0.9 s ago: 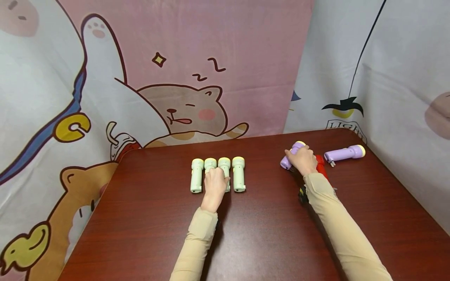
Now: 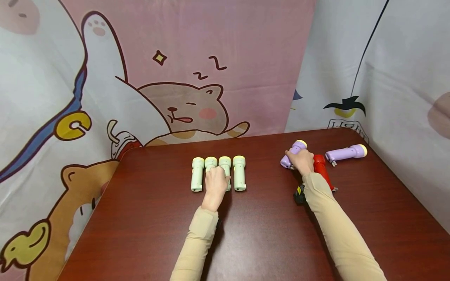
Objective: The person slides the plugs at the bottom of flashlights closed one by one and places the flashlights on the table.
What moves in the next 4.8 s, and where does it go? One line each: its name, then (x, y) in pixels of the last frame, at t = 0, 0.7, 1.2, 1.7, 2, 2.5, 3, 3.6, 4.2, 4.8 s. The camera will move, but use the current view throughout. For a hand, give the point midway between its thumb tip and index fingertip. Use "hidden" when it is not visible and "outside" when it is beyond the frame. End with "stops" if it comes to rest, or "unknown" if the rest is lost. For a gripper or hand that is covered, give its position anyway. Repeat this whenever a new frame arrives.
purple flashlight: (294, 154) (291, 154) (286, 152) (280, 153) (277, 153) (268, 156) (265, 155) (263, 156) stops
left hand: (229, 179) (230, 179) (231, 180) (238, 168) (252, 165) (264, 169) (265, 169) (262, 169) (260, 170) (259, 171)
right hand: (294, 155) (294, 155) (288, 153) (283, 154) (279, 155) (270, 158) (267, 158) (265, 159) stops

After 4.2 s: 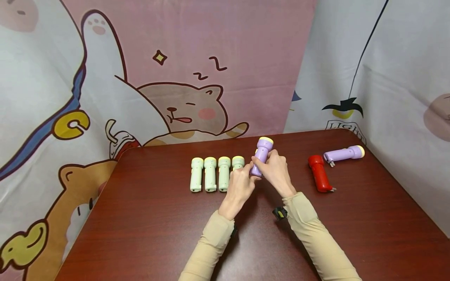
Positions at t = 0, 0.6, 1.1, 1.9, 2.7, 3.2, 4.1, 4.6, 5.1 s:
purple flashlight: (261, 156) (260, 156) (260, 158) (261, 158) (260, 158) (260, 159) (259, 159) (262, 164) (260, 168)
left hand: (260, 170) (259, 171) (258, 172) (258, 174) (257, 172) (256, 173) (255, 172) (252, 174) (246, 179)
right hand: (263, 159) (262, 160) (262, 161) (262, 162) (262, 162) (262, 162) (261, 163) (263, 166) (262, 170)

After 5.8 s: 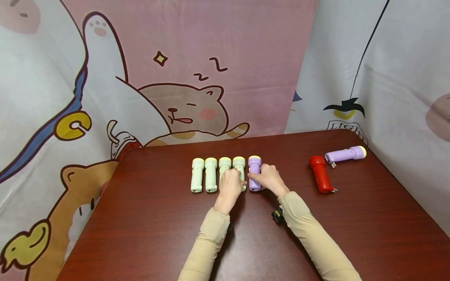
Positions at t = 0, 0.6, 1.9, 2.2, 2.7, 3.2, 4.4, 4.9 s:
right hand: (256, 176) (255, 177) (261, 172) (273, 166) (301, 154) (330, 148) (432, 109) (350, 154)

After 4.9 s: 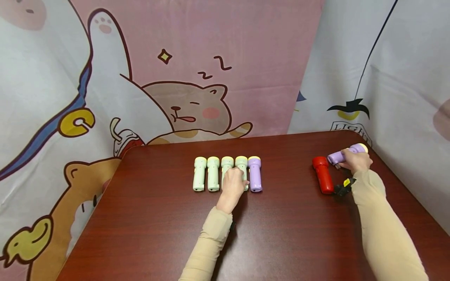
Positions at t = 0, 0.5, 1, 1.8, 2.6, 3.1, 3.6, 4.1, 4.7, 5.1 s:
purple flashlight: (347, 154) (344, 143) (330, 139) (300, 147) (282, 155) (278, 157) (275, 158) (273, 160) stops
left hand: (248, 182) (248, 182) (249, 182) (249, 182) (249, 182) (247, 182) (256, 174) (268, 173) stops
right hand: (354, 155) (349, 144) (331, 142) (304, 150) (287, 157) (283, 159) (280, 160) (276, 162) stops

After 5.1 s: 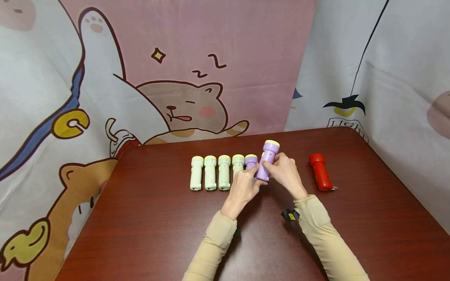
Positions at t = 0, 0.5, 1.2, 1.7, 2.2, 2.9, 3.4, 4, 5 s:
purple flashlight: (267, 160) (267, 160) (267, 160) (267, 161) (268, 161) (268, 161) (268, 162) (271, 168) (267, 172)
left hand: (266, 174) (265, 174) (264, 175) (264, 175) (263, 175) (263, 175) (266, 178) (260, 180) (258, 184)
right hand: (271, 163) (271, 163) (271, 163) (271, 164) (272, 164) (273, 164) (273, 164) (275, 169) (271, 173)

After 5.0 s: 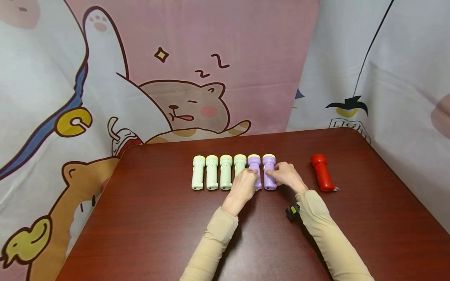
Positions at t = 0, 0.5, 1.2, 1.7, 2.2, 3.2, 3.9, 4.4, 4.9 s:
red flashlight: (323, 173) (323, 173) (323, 173) (323, 173) (323, 173) (323, 172) (321, 172) (314, 167) (304, 163)
right hand: (273, 173) (273, 173) (286, 166) (305, 159) (326, 159) (325, 174) (321, 172) (315, 168) (308, 161)

